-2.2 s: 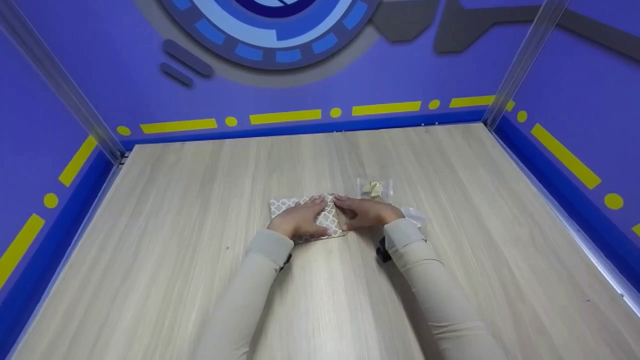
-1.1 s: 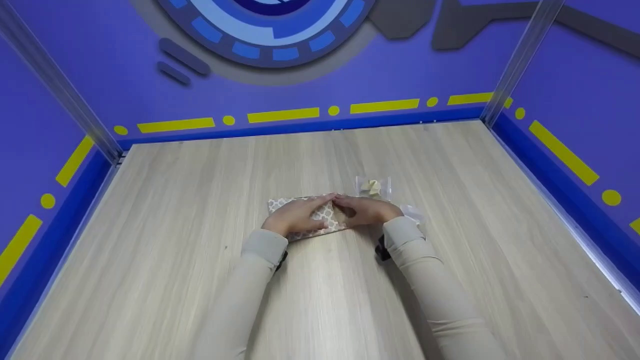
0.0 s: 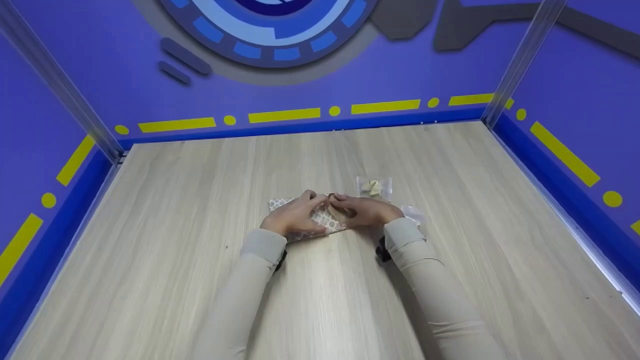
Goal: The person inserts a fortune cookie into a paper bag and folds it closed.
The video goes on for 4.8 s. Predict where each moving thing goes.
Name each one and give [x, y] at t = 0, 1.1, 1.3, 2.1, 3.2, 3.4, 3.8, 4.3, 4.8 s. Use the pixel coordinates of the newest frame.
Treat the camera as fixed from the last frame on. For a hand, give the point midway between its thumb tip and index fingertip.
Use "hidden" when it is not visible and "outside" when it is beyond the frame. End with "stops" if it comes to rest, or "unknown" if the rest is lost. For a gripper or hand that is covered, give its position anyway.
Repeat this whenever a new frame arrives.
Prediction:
right hand: [342, 216] [341, 218] [340, 219] [341, 219] [356, 199] [363, 196] [378, 193] [393, 201] [405, 210]

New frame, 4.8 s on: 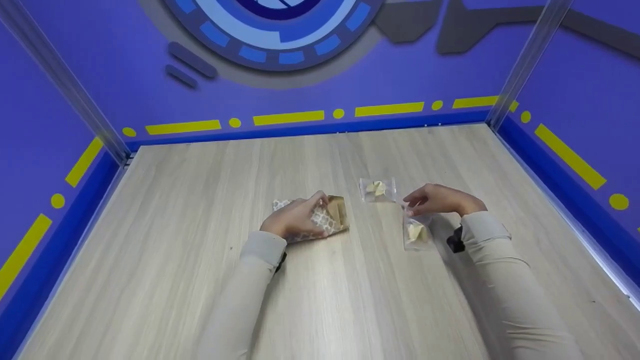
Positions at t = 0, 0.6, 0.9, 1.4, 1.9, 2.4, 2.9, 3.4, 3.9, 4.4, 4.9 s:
fortune cookie in clear wrapper: [417, 231] [421, 235] [419, 233] [409, 227] [401, 222] [388, 218] [378, 212] [365, 205] [353, 203] [343, 207] [339, 213]
right hand: [409, 212] [414, 219] [416, 219] [416, 214] [412, 209] [403, 204] [397, 200] [388, 195] [374, 194] [366, 199] [358, 206]

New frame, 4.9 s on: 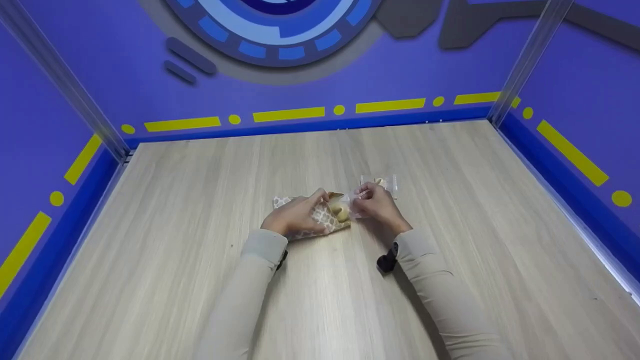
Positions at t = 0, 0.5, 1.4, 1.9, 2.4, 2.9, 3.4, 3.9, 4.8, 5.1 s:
right hand: [359, 203] [352, 206] [344, 209] [340, 208] [349, 202] [351, 192] [346, 190] [343, 188] [344, 193] [347, 194]

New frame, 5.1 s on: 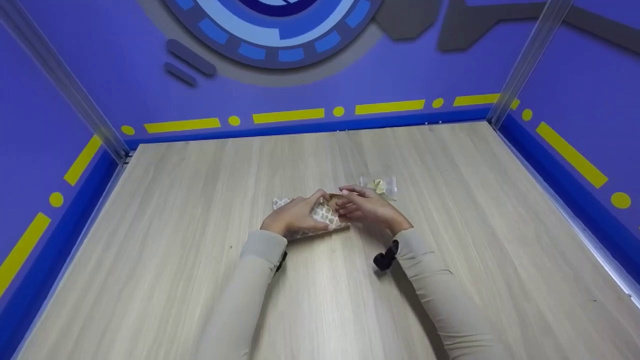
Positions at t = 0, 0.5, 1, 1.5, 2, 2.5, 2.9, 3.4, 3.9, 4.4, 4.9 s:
right hand: [346, 196] [355, 191] [372, 180] [385, 175] [391, 176] [393, 179] [396, 182] [393, 187] stops

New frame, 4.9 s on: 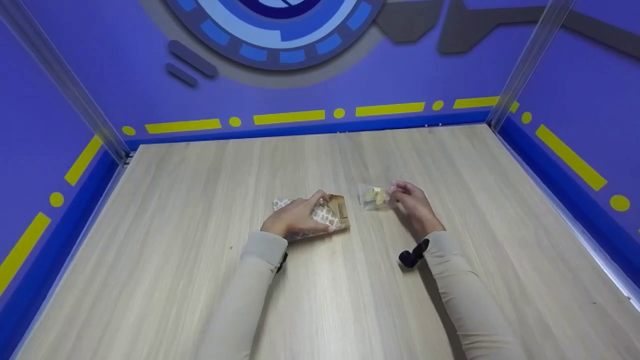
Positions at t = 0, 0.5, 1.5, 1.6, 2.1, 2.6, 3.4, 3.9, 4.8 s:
fortune cookie in clear wrapper: [375, 196] [375, 195] [359, 200] [356, 201] [346, 204] [340, 206] [336, 206] [335, 205] hidden
right hand: [395, 192] [394, 191] [377, 196] [374, 197] [364, 201] [360, 201] [351, 203] [347, 204] [336, 205]

